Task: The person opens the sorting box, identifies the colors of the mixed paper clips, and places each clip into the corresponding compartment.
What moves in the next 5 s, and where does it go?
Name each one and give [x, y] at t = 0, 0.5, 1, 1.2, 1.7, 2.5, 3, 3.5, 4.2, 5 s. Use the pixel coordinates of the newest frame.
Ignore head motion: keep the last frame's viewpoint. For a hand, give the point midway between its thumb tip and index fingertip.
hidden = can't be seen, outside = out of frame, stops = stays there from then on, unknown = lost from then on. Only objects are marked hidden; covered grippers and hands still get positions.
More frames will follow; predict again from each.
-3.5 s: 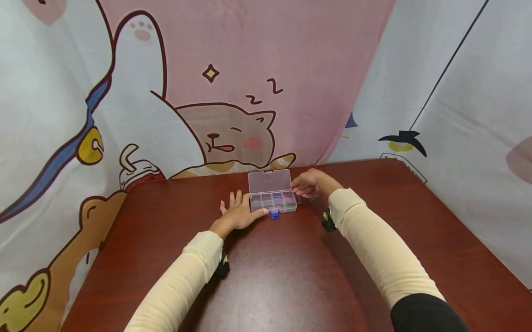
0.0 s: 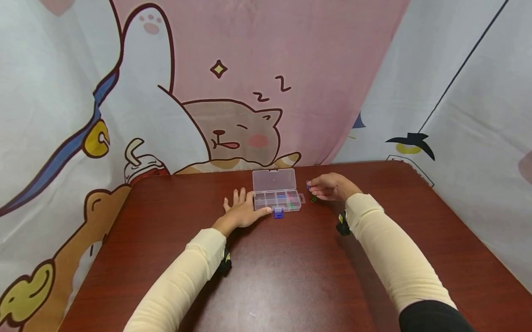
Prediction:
blue paper clip: [309, 184] [293, 184] [287, 185] [285, 188] [284, 191] [281, 194] hidden hidden hidden hidden
pink paper clip: hidden hidden hidden hidden hidden hidden hidden hidden [320, 194] [308, 185]
right hand: [314, 185] [299, 186] [293, 187] [291, 188] [291, 191] [300, 187] [317, 185] [325, 189] [327, 195] [316, 188]

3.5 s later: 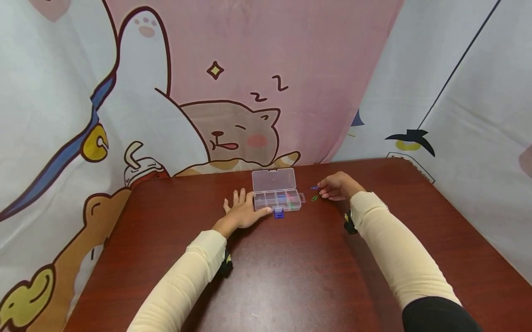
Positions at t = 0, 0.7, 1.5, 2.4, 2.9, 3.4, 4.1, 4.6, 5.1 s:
pink paper clip: hidden [319, 193] [308, 184] [291, 190] [291, 194] [291, 194] [291, 194] hidden hidden
right hand: [325, 188] [327, 194] [316, 187] [298, 191] [299, 190] [309, 184] [328, 184] [328, 187] [323, 193]

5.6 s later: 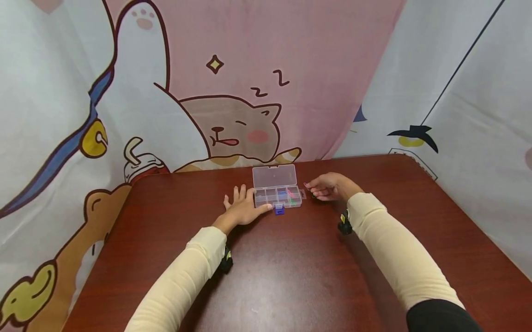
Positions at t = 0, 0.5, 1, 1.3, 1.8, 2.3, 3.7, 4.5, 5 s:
pink paper clip: [305, 185] [293, 188] [293, 191] [292, 191] hidden hidden hidden hidden hidden
green paper clip: [315, 195] [315, 195] [315, 195] [315, 195] [315, 195] [315, 195] [304, 190] [296, 197] [294, 200]
right hand: [312, 188] [302, 188] [302, 188] [310, 187] [325, 194] [325, 197] [313, 187] [303, 193] [302, 191]

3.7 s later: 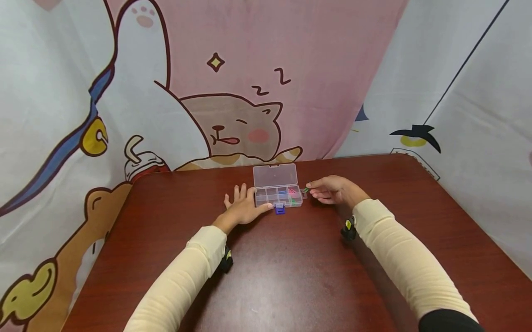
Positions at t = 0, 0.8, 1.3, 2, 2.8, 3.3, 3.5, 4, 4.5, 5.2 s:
green paper clip: [305, 190] [297, 196] stops
blue paper clip: [315, 185] [315, 185] [315, 185] [315, 185] [313, 184] [315, 185] [314, 186] [302, 181] [287, 184] [286, 187]
right hand: [314, 187] [304, 192] [303, 190] [323, 177] [320, 187] [323, 188] [322, 188] [309, 182] [294, 184] [295, 185]

